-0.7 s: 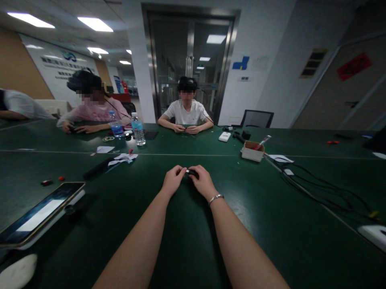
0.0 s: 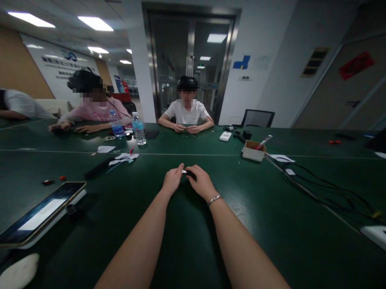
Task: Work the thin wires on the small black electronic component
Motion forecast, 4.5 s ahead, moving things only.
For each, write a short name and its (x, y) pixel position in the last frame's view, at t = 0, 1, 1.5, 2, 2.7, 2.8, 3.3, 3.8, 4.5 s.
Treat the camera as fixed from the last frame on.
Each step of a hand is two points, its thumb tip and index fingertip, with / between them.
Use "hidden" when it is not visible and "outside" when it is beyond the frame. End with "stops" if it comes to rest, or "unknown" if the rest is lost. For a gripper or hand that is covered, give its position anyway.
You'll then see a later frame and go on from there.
left hand: (182, 164)/(182, 178) (186, 167)/(185, 174) (182, 165)/(185, 166) (188, 171)/(189, 169) (185, 167)/(184, 177) (185, 167)/(184, 177) (188, 168)/(186, 178) (188, 172)/(191, 170) (188, 170)/(187, 173)

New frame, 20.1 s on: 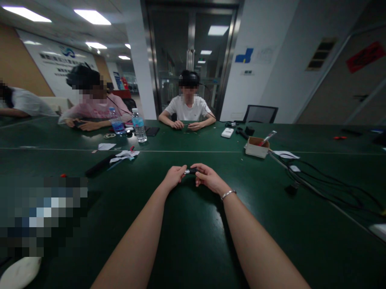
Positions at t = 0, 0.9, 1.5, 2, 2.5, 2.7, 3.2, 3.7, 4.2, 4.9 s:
left hand: (188, 165)/(184, 177) (190, 170)/(190, 173) (189, 169)/(188, 177) (190, 172)/(192, 168) (189, 167)/(191, 166) stops
right hand: (195, 174)/(192, 167) (196, 168)/(194, 166) stops

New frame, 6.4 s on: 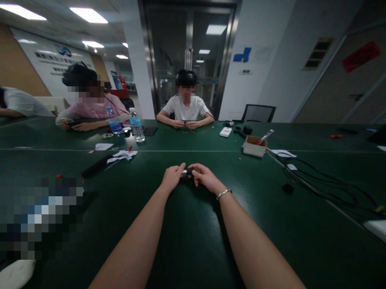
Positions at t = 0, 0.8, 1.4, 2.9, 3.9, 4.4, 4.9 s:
left hand: (185, 164)/(184, 175) (187, 167)/(187, 164) (185, 164)/(184, 176) (185, 166)/(185, 171) (187, 168)/(187, 170) (187, 167)/(186, 174) (184, 164)/(183, 176)

